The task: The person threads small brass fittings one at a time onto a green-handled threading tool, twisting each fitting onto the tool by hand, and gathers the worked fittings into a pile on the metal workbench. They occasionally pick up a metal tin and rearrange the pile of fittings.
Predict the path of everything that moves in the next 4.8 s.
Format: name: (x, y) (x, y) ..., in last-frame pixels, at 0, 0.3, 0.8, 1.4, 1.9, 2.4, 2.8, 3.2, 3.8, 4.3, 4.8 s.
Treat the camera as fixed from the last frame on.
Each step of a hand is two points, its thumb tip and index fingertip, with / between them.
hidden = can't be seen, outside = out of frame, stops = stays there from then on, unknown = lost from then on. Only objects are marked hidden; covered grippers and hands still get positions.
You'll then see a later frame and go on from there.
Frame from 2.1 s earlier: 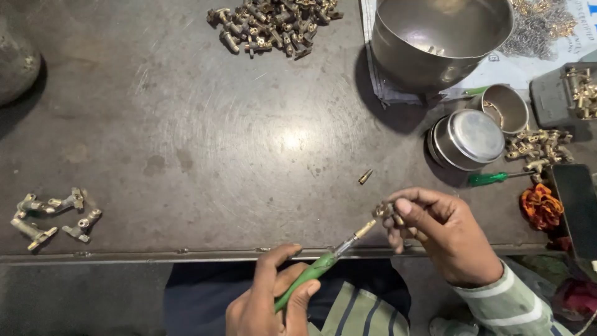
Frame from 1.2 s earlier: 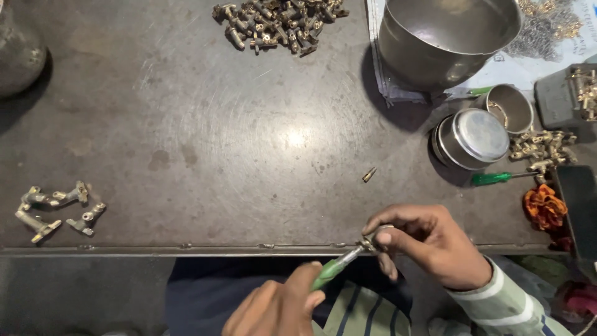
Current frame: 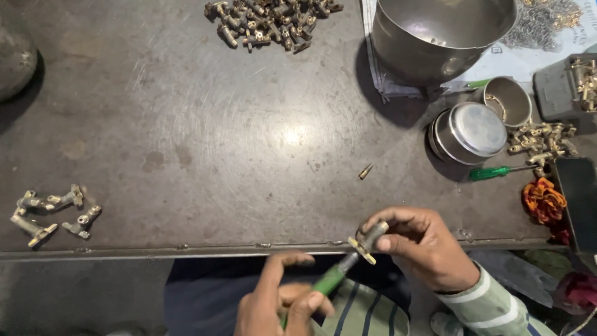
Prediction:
green-handled threading tool: (327, 281) (328, 274) (310, 276) (305, 295) (307, 296) (322, 319) (330, 324) (329, 327) (328, 313) (350, 304) (417, 313)
brass valve fitting: (368, 240) (365, 241) (355, 243) (355, 267) (355, 276) (370, 301) (379, 318) (378, 320) (371, 277) hidden hidden
left hand: (313, 288)/(303, 262) (330, 286)/(308, 273) (307, 282)/(294, 259) (308, 299)/(288, 278) (298, 302)/(283, 285) (324, 319)/(306, 292) (332, 325)/(315, 306) (325, 329)/(308, 307) (320, 314)/(300, 292) (338, 295)/(318, 270) (342, 312)/(339, 255)
right hand: (382, 244)/(370, 232) (378, 238)/(368, 231) (374, 243)/(352, 222) (368, 268)/(358, 254) (369, 278)/(360, 263) (382, 302)/(375, 291) (386, 325)/(381, 309) (384, 325)/(379, 310) (381, 286)/(372, 264) (367, 289)/(352, 279) (406, 276)/(390, 257)

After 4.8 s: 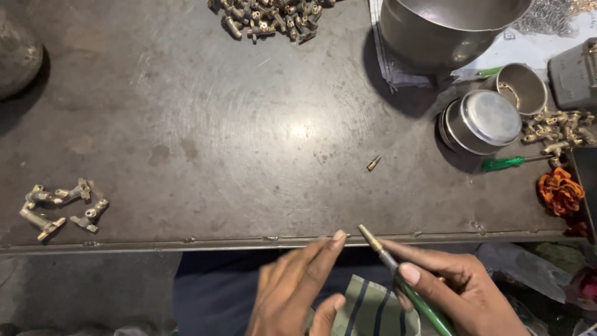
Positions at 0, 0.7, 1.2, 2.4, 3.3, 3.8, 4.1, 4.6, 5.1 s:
green-handled threading tool: (417, 299) (410, 302) (410, 295) (322, 250) (343, 271) (345, 250) (346, 266) (336, 270) (323, 268)
brass valve fitting: hidden hidden hidden (383, 205) (388, 221) (382, 216) (399, 200) (384, 230) (474, 191)
tapered brass plug: (369, 237) (361, 247) (359, 240) hidden hidden hidden (386, 221) (383, 224) (380, 227)
left hand: (340, 297)/(335, 240) (317, 273)/(353, 237) (300, 275)/(342, 231) (316, 263)/(298, 245) (318, 279)/(313, 258) (335, 273)/(321, 239) (325, 275)/(325, 244) (312, 274)/(304, 243) (319, 276)/(304, 239)
right hand: (406, 261)/(390, 243) (402, 270)/(377, 257) (404, 264)/(374, 253) (400, 208)/(369, 181) (401, 218)/(387, 204) (397, 208)/(385, 201) (422, 196)/(403, 187) (399, 225)/(387, 215) (506, 181)/(479, 177)

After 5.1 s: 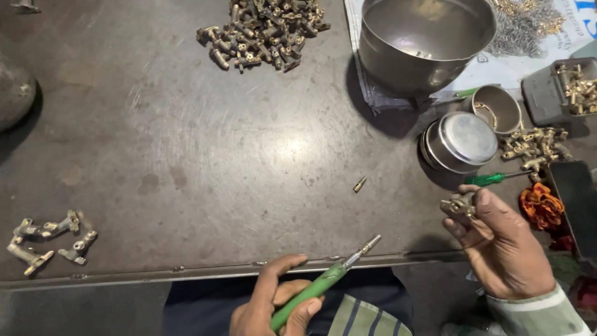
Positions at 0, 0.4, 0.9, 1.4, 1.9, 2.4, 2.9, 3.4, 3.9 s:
green-handled threading tool: (317, 287) (324, 281) (332, 287) (343, 293) (332, 278) (369, 246) (365, 155) (317, 219) (327, 248)
brass valve fitting: (460, 205) (415, 223) (393, 234) (390, 253) (482, 199) (514, 209) (424, 198) (395, 196) hidden
tapered brass plug: (370, 245) (374, 247) (376, 245) (378, 243) (379, 240) (419, 187) stops
tapered brass plug: (359, 184) (359, 184) (359, 184) (359, 184) (359, 184) (359, 184) (359, 184) (371, 190) (370, 203)
left hand: (314, 296)/(298, 259) (313, 297)/(298, 267) (316, 297)/(308, 267) (322, 304)/(308, 278) (324, 284)/(304, 255) (360, 261)/(358, 226) (349, 175)/(356, 138) (307, 223)/(299, 188) (318, 256)/(309, 227)
right hand: (489, 195)/(464, 192) (436, 217)/(421, 206) (397, 235)/(387, 215) (399, 248)/(393, 234) (513, 197)/(494, 180) (551, 203)/(532, 188) (411, 191)/(405, 174) (380, 196)/(372, 177) (386, 225)/(371, 201)

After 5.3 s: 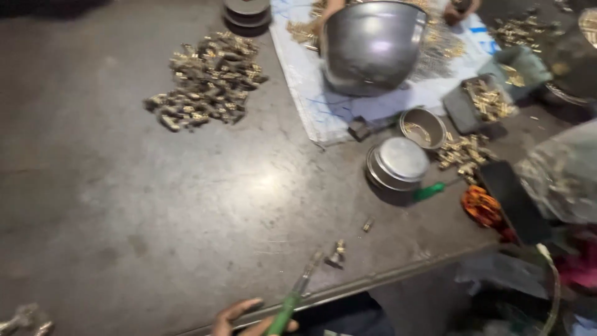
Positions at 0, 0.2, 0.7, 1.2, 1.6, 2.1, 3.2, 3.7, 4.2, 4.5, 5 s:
green-handled threading tool: hidden hidden (277, 310) (280, 306) (282, 316) (284, 330) (296, 328) (275, 330) outside outside (279, 325)
brass valve fitting: (337, 254) (337, 254) (337, 254) (337, 254) (337, 254) (337, 254) (337, 254) (337, 254) (337, 254) (308, 252) (292, 289)
tapered brass plug: hidden hidden (314, 257) (330, 264) hidden hidden (330, 279) (301, 288) (290, 283) (287, 285) hidden
green and pink cloth rag: hidden hidden hidden (336, 287) (328, 299) (334, 319) (522, 164) outside hidden hidden hidden

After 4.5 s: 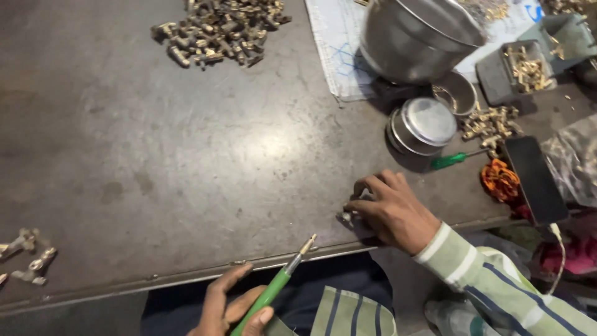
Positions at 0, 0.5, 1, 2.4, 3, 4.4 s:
green-handled threading tool: (270, 294) (308, 279) (304, 288) (361, 293) (388, 305) (320, 247)
brass valve fitting: (353, 213) (345, 244) (345, 246) (374, 256) (406, 289) (363, 236)
tapered brass plug: (308, 245) hidden hidden (347, 214) (345, 257) (345, 183)
left hand: (269, 303)/(241, 267) (295, 288)/(293, 263) (294, 301)/(284, 276) (320, 297)/(300, 251) (301, 277)/(328, 242) (313, 283)/(282, 247)
right hand: (368, 220)/(344, 202) (370, 250)/(345, 232) (359, 248)/(348, 238) (362, 267)/(349, 249) (381, 291)/(366, 268) (348, 238)/(342, 222)

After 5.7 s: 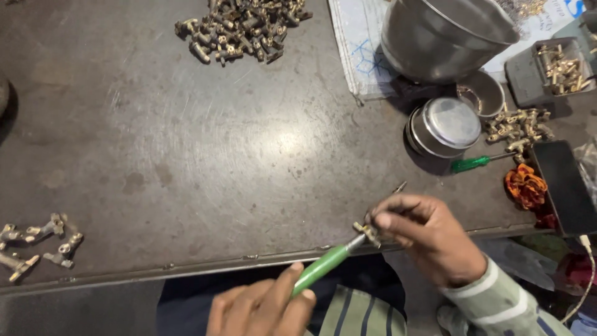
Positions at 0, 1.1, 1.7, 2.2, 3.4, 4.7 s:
green-handled threading tool: (321, 267) (339, 287) (329, 284) hidden (385, 206) (323, 245)
brass valve fitting: (370, 231) (404, 210) (392, 240) (388, 263) (499, 216) (499, 216)
tapered brass plug: hidden (380, 237) hidden hidden (472, 190) (472, 190)
left hand: (300, 296)/(295, 284) (318, 295)/(320, 268) (322, 294)/(311, 265) unknown
right hand: (388, 216)/(377, 210) (412, 212)/(394, 205) (406, 228)/(382, 221) (406, 256)/(388, 244) (506, 204)/(512, 204) (450, 229)/(459, 228)

